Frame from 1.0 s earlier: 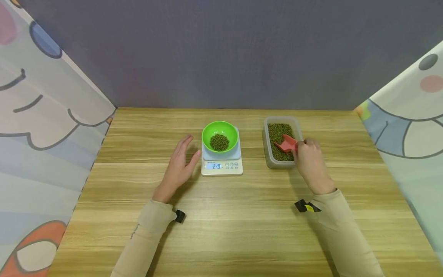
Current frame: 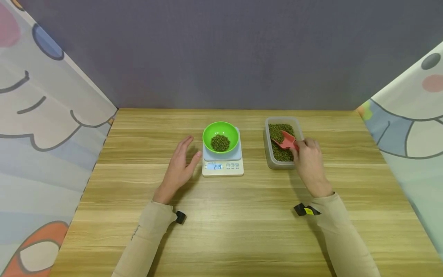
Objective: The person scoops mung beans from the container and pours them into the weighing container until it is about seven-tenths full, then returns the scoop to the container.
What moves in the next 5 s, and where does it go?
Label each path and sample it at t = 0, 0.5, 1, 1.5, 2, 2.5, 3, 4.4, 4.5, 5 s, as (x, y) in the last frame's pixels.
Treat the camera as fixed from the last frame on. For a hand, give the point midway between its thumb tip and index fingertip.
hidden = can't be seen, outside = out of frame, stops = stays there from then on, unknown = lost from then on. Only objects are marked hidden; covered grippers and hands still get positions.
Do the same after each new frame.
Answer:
red plastic scoop: (289, 141) (290, 141) (291, 141) (291, 141) (289, 136) (284, 134) (262, 133) (241, 132) (241, 132) (245, 132)
right hand: (297, 147) (301, 147) (301, 148) (302, 148) (300, 144) (295, 142) (274, 141) (254, 134) (255, 134) (258, 135)

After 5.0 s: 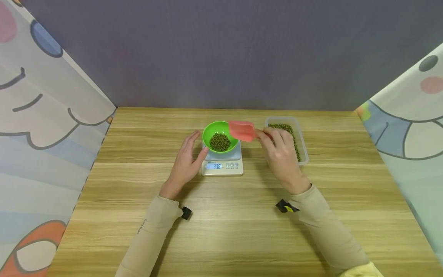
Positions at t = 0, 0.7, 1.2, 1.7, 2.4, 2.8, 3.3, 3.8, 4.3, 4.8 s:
red plastic scoop: (246, 132) (266, 133) (280, 134) (289, 137) (289, 143) (287, 142) (285, 140) stops
left hand: (201, 140) (197, 142) (194, 144) (192, 145) unknown
right hand: (258, 135) (280, 138) (294, 140) (303, 143) (301, 148) (297, 148) (293, 147) (291, 146) stops

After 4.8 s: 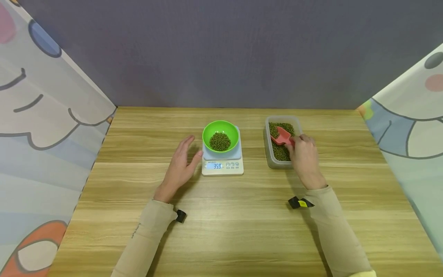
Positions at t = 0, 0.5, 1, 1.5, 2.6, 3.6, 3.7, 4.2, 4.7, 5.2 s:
red plastic scoop: (284, 137) (286, 139) (287, 137) (288, 137) (285, 133) (250, 131) (247, 131) (245, 130) (244, 130) (251, 130)
right hand: (291, 143) (295, 145) (297, 145) (297, 145) (296, 141) (261, 134) (259, 134) (256, 131) (256, 130) (265, 131)

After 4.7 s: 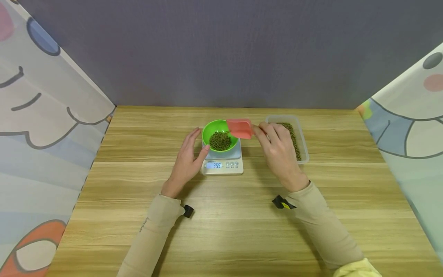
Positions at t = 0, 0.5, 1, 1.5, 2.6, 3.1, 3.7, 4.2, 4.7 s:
red plastic scoop: (244, 129) (251, 130) (269, 131) (283, 133) (296, 147) (296, 151) (288, 146) (287, 144) (287, 142)
left hand: (202, 137) (199, 139) (195, 141) (191, 144) (186, 146) unknown
right hand: (256, 129) (265, 131) (284, 135) (297, 140) (311, 151) (309, 154) (300, 151) (296, 150) (295, 147)

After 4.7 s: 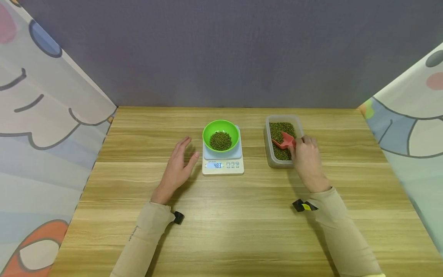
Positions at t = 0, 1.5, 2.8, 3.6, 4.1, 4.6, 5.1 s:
red plastic scoop: (288, 142) (292, 140) (291, 132) (255, 130) (245, 130) stops
right hand: (296, 147) (302, 147) (302, 139) (267, 134) (256, 132) stops

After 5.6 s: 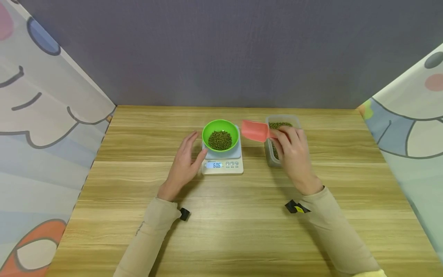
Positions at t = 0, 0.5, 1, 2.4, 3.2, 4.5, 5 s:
red plastic scoop: (258, 132) (273, 133) (286, 133) (288, 143) (285, 139) stops
left hand: (200, 141) (196, 144) (193, 145) (192, 146) unknown
right hand: (272, 133) (288, 138) (300, 139) (299, 148) (293, 144) (295, 145) (296, 145)

